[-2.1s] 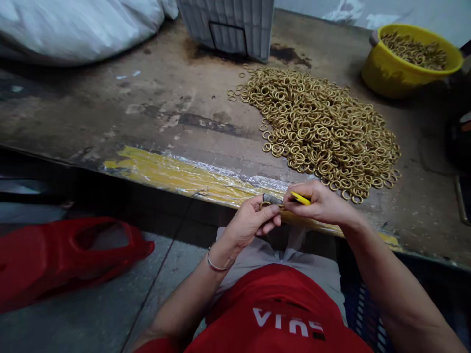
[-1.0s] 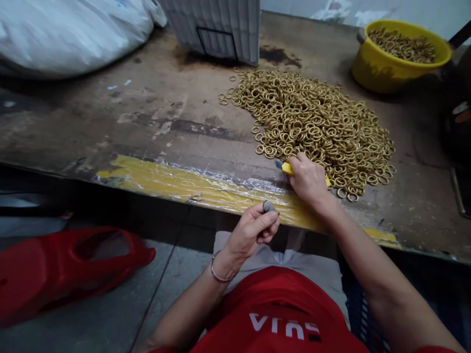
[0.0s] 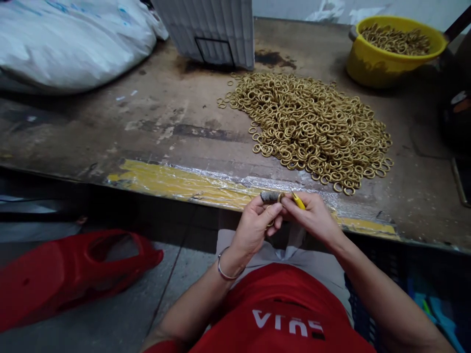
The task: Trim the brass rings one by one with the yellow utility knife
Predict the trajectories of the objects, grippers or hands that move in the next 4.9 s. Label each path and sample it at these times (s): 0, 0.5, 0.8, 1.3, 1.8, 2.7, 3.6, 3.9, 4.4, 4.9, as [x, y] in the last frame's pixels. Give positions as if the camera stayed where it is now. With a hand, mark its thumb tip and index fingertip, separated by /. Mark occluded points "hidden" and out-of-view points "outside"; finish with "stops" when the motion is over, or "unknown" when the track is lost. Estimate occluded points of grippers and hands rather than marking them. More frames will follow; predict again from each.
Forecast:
yellow utility knife: [298, 201] [292, 212] [290, 211] [290, 167] [290, 161] [293, 201] [302, 195] [313, 191] [310, 200] [292, 211]
small bunch of brass rings: [271, 223] [264, 208] [263, 210] [261, 215] [259, 221] [267, 201] [260, 210] [254, 202] [262, 210] [265, 208]
left hand: [285, 204]/[281, 203] [284, 206]/[278, 211] [282, 208]/[275, 214] [278, 216]/[272, 225] [271, 202]/[270, 211] [289, 199]/[281, 199] [281, 212]/[280, 209] [271, 199]/[267, 199] [283, 208]/[279, 211] [283, 205]/[280, 208]
right hand: [280, 200]/[285, 214] [291, 212]/[288, 212] [293, 212]/[288, 210] [296, 171]/[293, 169] [287, 165]/[288, 170] [300, 203]/[290, 199] [282, 197]/[283, 195] [291, 195]/[292, 197] [294, 204]/[291, 201] [298, 213]/[290, 211]

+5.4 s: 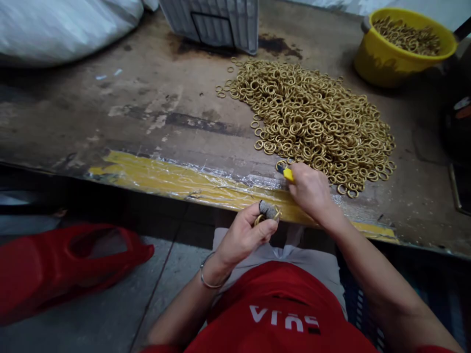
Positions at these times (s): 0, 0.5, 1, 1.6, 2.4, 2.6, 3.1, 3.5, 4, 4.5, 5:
yellow utility knife: [288, 174] [293, 178] [315, 207] [296, 216] [299, 190] [307, 196] [297, 215] [324, 185] [333, 167] [330, 205] [310, 223]
small bunch of brass rings: [258, 220] [253, 218] [271, 239] [268, 222] [257, 218] [266, 225] [267, 215] [279, 255] hidden hidden hidden
brass ring: hidden [275, 185] [292, 217] [290, 210] hidden hidden hidden hidden hidden hidden hidden
brass ring: [281, 166] [281, 166] [281, 166] [281, 166] [276, 196] [285, 203] [291, 204] [302, 251] hidden hidden hidden
brass ring: hidden hidden hidden hidden hidden hidden hidden hidden [314, 171] [303, 211] [305, 212]
left hand: [278, 225]/[273, 229] [261, 196]/[266, 203] [290, 221]/[288, 223] [292, 228]/[284, 228] [272, 196]/[269, 200] [283, 206]/[282, 208] [291, 213]/[286, 215] [300, 255]/[293, 263] [294, 235]/[288, 240] [306, 218]/[301, 218] [306, 222]/[304, 223]
right hand: [295, 179]/[291, 176] [280, 181]/[285, 189] [296, 210]/[301, 218] [308, 212]/[298, 206] [284, 193]/[288, 200] [290, 202]/[291, 208] [305, 218]/[293, 215] [324, 186]/[318, 183] [317, 169]/[317, 172] [306, 209]/[306, 212] [314, 223]/[303, 219]

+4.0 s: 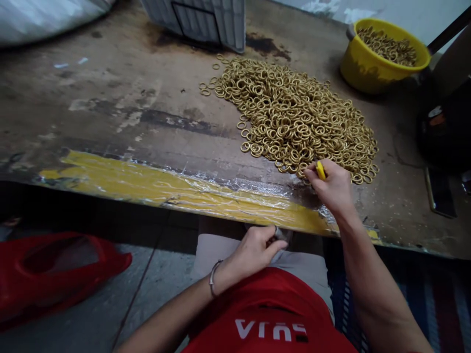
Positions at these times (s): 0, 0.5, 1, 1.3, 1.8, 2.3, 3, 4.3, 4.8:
yellow utility knife: [321, 171] [317, 211] [298, 227] [326, 197] [329, 183] [323, 202] [316, 193] [330, 217] [306, 226]
brass ring: [302, 175] [290, 217] [292, 218] [301, 243] hidden hidden hidden hidden hidden
brass ring: hidden hidden hidden hidden [310, 181] [301, 205] [298, 228] hidden hidden
left hand: [282, 240]/[276, 245] [293, 226]/[289, 224] [293, 229]/[291, 230] [300, 248]/[292, 254] [292, 206]/[290, 213] [298, 212]/[293, 214] [303, 234]/[289, 234] [302, 227]/[298, 227] [298, 224]/[293, 224]
right hand: [306, 172]/[306, 175] [293, 215]/[294, 218] [302, 228]/[291, 224] [324, 199]/[317, 197] [313, 181]/[319, 191] [305, 199]/[312, 212] [316, 194]/[313, 195] [305, 218]/[302, 223] [308, 226]/[296, 218]

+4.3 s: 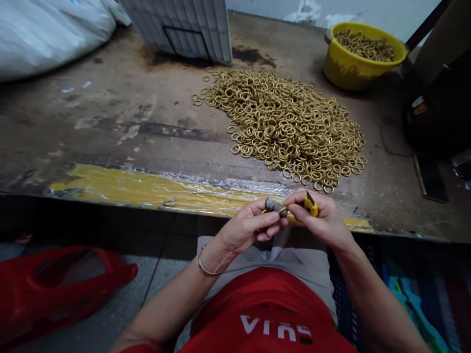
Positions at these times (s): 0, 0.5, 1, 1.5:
yellow utility knife: [311, 205] [293, 217] [310, 187] [305, 170]
small bunch of brass rings: [263, 227] [264, 223] [265, 219] [266, 215]
brass ring: [284, 209] [284, 208] [281, 224] hidden
left hand: [283, 215]/[283, 217] [283, 214]/[280, 216] [281, 226]/[273, 233] [271, 199]/[273, 214]
right hand: [288, 207]/[286, 213] [295, 217]/[284, 211] [310, 188]/[305, 184] [312, 172]/[308, 172]

